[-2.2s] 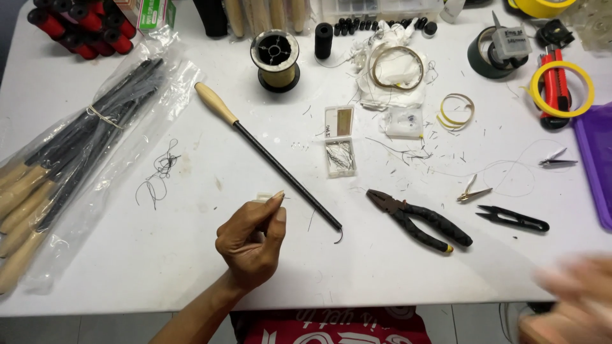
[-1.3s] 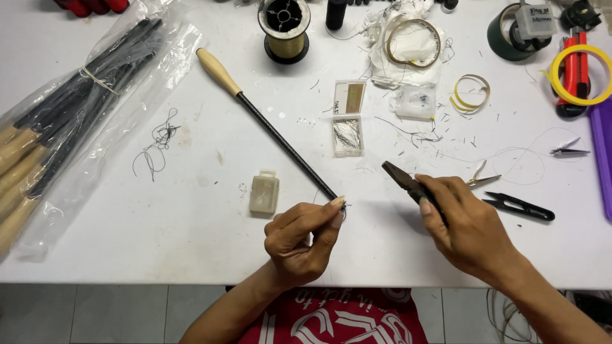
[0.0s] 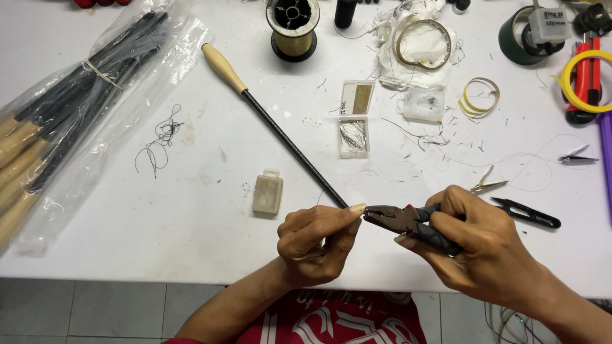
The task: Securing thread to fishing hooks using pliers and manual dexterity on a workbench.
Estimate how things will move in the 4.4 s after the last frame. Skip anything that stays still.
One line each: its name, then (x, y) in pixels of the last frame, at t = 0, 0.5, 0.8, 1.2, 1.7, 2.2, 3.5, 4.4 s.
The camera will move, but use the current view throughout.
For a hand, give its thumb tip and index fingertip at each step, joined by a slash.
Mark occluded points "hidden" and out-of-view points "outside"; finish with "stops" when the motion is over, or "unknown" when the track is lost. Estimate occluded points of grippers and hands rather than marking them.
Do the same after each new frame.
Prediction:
black-handled pliers: (420, 223) (435, 225) (431, 235) (436, 230) (440, 229) (427, 241) (456, 240) (426, 226)
tiny fishing hook: (366, 213) (372, 213) (375, 224) (375, 221) (374, 217) (376, 217) (416, 219) hidden
left hand: (352, 218)/(357, 211) (360, 209)/(366, 207) (366, 212)/(368, 216) (366, 215)/(370, 216) (364, 215)/(368, 214) (366, 215)/(370, 214) (370, 208)/(381, 214) (286, 189)/(270, 172)
right hand: (404, 241)/(427, 235) (439, 211)/(480, 254) (413, 252)/(440, 257) (434, 217)/(467, 250) (444, 213)/(469, 248) (408, 258)/(423, 259) (465, 247)/(439, 246) (421, 226)/(418, 238)

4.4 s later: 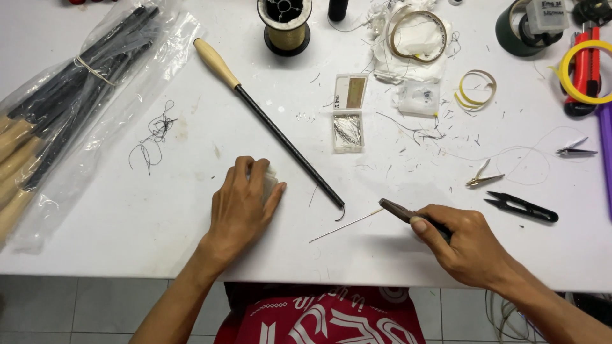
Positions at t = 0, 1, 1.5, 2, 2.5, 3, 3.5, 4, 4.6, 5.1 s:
black-handled pliers: (421, 221) (404, 222) (396, 210) (411, 213) (401, 220) (409, 219) (411, 215) (407, 226) (417, 222) (407, 225)
small translucent plastic case: (267, 183) (358, 192) (290, 177) (249, 184) stops
tiny fishing hook: hidden hidden hidden hidden (368, 191) (358, 207) (354, 203) (353, 223) (355, 214) (355, 221)
left hand: (281, 185)/(264, 168) (376, 195)/(371, 194) (299, 173)/(292, 158) (334, 195)/(323, 174) (363, 200)/(363, 188) (350, 220)/(350, 207) (347, 212)/(346, 204) (344, 227)/(346, 221) (351, 223)/(347, 210) (347, 224)/(348, 218)
right hand: (416, 221)/(414, 233) (391, 229)/(390, 223) (387, 214)/(388, 208) (388, 219)/(424, 237) (381, 233)/(429, 241) (394, 208)/(423, 240) (402, 201)/(431, 238) (382, 225)/(428, 249) (403, 207)/(431, 236) (381, 238)/(428, 251)

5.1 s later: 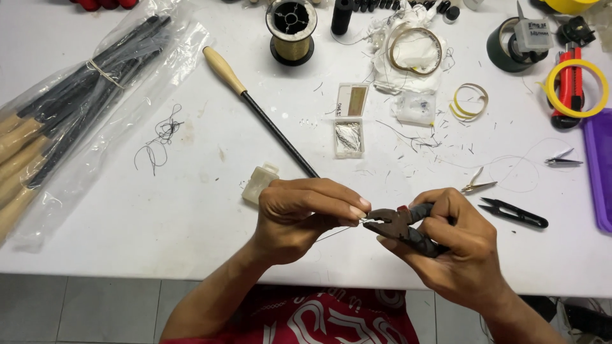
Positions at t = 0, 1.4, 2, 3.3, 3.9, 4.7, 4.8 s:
black-handled pliers: (409, 226) (426, 205) (422, 208) (444, 217) stops
long thin needle: (339, 231) (339, 231) hidden (322, 136) (299, 127) (314, 140) (317, 140)
left hand: (355, 222)/(357, 216) (297, 114)/(305, 115) (377, 229)/(366, 219) (324, 143)/(332, 140) (298, 135)/(306, 132) (314, 147)/(319, 147) (316, 149)/(321, 148)
right hand: (384, 239)/(429, 251) (405, 216)/(421, 213) (420, 228)/(430, 212) (353, 138)/(355, 133) (352, 137)/(355, 138) (358, 133)/(353, 127) (359, 131)/(353, 126)

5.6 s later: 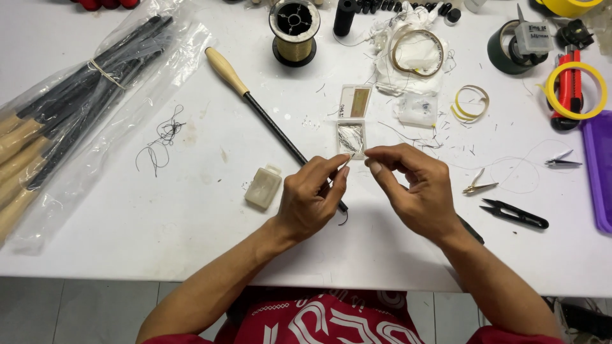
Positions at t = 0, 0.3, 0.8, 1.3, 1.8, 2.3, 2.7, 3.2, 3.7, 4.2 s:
black-handled pliers: (457, 225) (457, 225) (457, 225) (457, 225) (457, 225) (457, 225) (457, 225) (428, 209) (438, 209) (424, 237)
long thin needle: (349, 159) (356, 169) (354, 170) (352, 170) hidden hidden hidden hidden hidden hidden
tiny fishing hook: (364, 160) (360, 166) (361, 168) (375, 172) (365, 164) (362, 183) (369, 195) (345, 191) (352, 214) (361, 225)
left hand: (343, 167)/(349, 158) (352, 178)/(357, 167) (349, 178)/(361, 167) (345, 177)/(354, 165) (354, 186)/(361, 173) (350, 193)/(365, 182) (357, 202)/(372, 192) (336, 201)/(338, 189) (343, 221)/(342, 211) (351, 231)/(349, 220)
right hand: (373, 164)/(365, 152) (366, 169)/(373, 159) (364, 173)/(374, 164) (389, 167)/(392, 156) (376, 179)/(366, 167) (362, 190)/(355, 183) (371, 193)/(362, 197) (411, 223)/(427, 191) (435, 217)/(435, 200) (407, 255)/(426, 247)

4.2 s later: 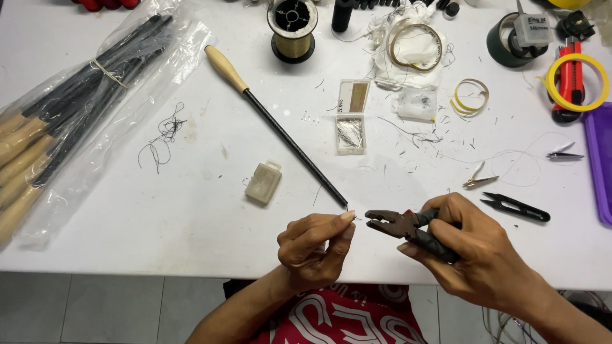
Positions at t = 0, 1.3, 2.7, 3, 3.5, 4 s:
black-handled pliers: (419, 228) (425, 235) (421, 243) (420, 251) (423, 250) (449, 248)
tiny fishing hook: (359, 219) (367, 224) (369, 231) (370, 231) (373, 229) (409, 227)
left hand: (348, 226)/(346, 214) (359, 220)/(361, 218) (360, 224)/(362, 223) (363, 227)/(367, 226) (366, 227)/(372, 226) (368, 230)/(379, 237)
right hand: (405, 248)/(424, 241) (433, 235)/(463, 256) (407, 262)/(430, 265) (404, 270)/(421, 268) (410, 275)/(426, 237) (457, 257)/(431, 246)

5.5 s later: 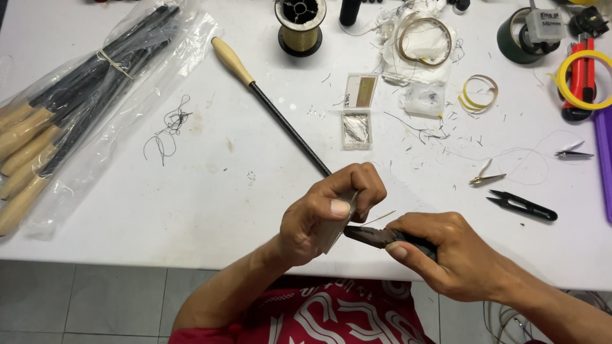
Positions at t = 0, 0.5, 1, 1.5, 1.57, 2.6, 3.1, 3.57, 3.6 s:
black-handled pliers: (396, 240) (388, 226) (415, 215) (415, 231) (414, 231) (428, 229) (419, 239) (431, 232) (433, 232)
small translucent plastic case: (337, 224) (358, 210) (281, 183) (275, 186) (275, 186) (275, 186) (275, 186) hidden hidden
tiny fishing hook: (344, 230) (356, 220) (368, 209) (381, 197) (381, 198) (374, 214) (374, 230) hidden hidden
left hand: (342, 207)/(355, 214) (364, 201)/(355, 194) (304, 171)/(287, 155) (384, 210)/(381, 193) (381, 211)/(382, 195) (372, 220)/(371, 214) (370, 234)/(369, 226) (331, 149)/(335, 144) (326, 141)/(329, 137)
right hand: (392, 244)/(386, 245) (370, 229)/(371, 230) (401, 226)/(437, 236) (396, 243)/(424, 258) (396, 245)/(423, 261) (413, 222)/(446, 249) (397, 246)/(433, 256) (407, 242)/(444, 255) (409, 241)/(448, 256)

